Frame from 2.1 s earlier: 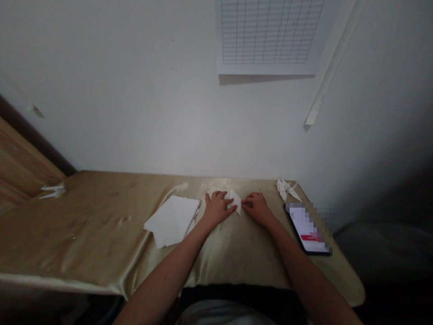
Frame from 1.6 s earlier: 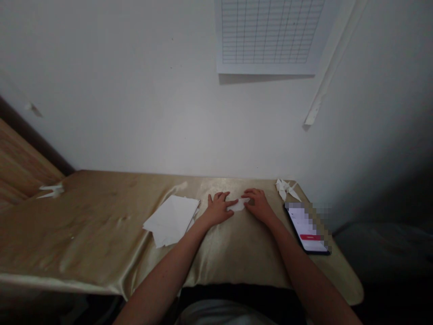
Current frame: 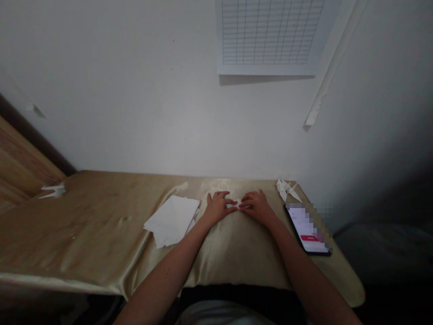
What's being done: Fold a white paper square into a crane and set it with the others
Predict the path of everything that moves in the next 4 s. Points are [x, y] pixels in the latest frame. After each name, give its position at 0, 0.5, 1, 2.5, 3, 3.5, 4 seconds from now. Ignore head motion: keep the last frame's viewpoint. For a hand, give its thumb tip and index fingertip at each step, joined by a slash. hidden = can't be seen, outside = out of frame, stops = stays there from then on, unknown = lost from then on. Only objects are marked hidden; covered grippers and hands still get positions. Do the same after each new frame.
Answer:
right hand: [240, 209]/[239, 209] [241, 205]/[241, 206] [242, 205]/[243, 206] [241, 206]/[242, 204] [247, 207]/[241, 203] [250, 208]/[242, 202] [242, 204]/[243, 203]

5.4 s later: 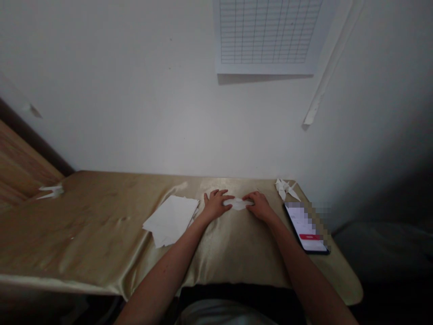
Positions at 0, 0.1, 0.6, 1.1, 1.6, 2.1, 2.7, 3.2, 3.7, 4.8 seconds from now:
left hand: [231, 206]/[234, 198] [231, 206]/[234, 198] [233, 206]/[234, 200] [233, 205]/[235, 198] [235, 203]/[237, 197] [237, 208]/[239, 204] [238, 208]/[240, 203] [238, 204]/[238, 204] stops

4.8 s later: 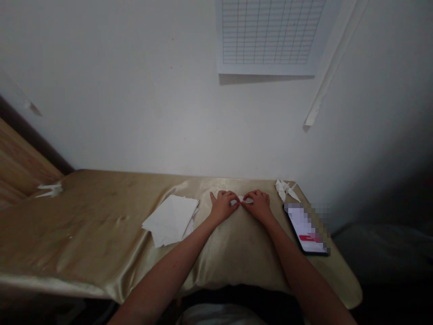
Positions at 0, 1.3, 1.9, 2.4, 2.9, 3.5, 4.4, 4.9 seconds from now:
left hand: [239, 204]/[239, 203] [235, 206]/[239, 202] [238, 205]/[239, 203] [238, 205]/[239, 202] [234, 205]/[239, 202] [235, 204]/[239, 194] [241, 210]/[237, 198] [230, 207]/[239, 198]
right hand: [242, 202]/[244, 200] [249, 204]/[243, 199] [248, 201]/[244, 200] [245, 203]/[244, 199] [251, 204]/[245, 198] stops

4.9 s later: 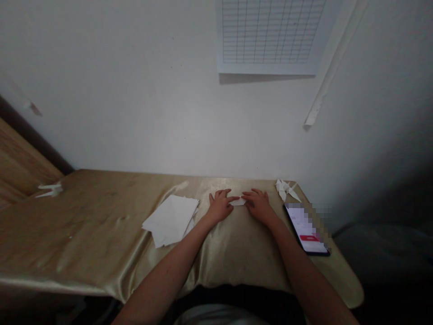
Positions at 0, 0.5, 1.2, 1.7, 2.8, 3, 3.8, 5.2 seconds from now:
left hand: [230, 207]/[239, 197] [236, 207]/[237, 200] [238, 203]/[237, 201] [237, 201]/[236, 200] [236, 202]/[236, 200] [237, 202]/[236, 200] [235, 203]/[237, 200] [238, 203]/[237, 200]

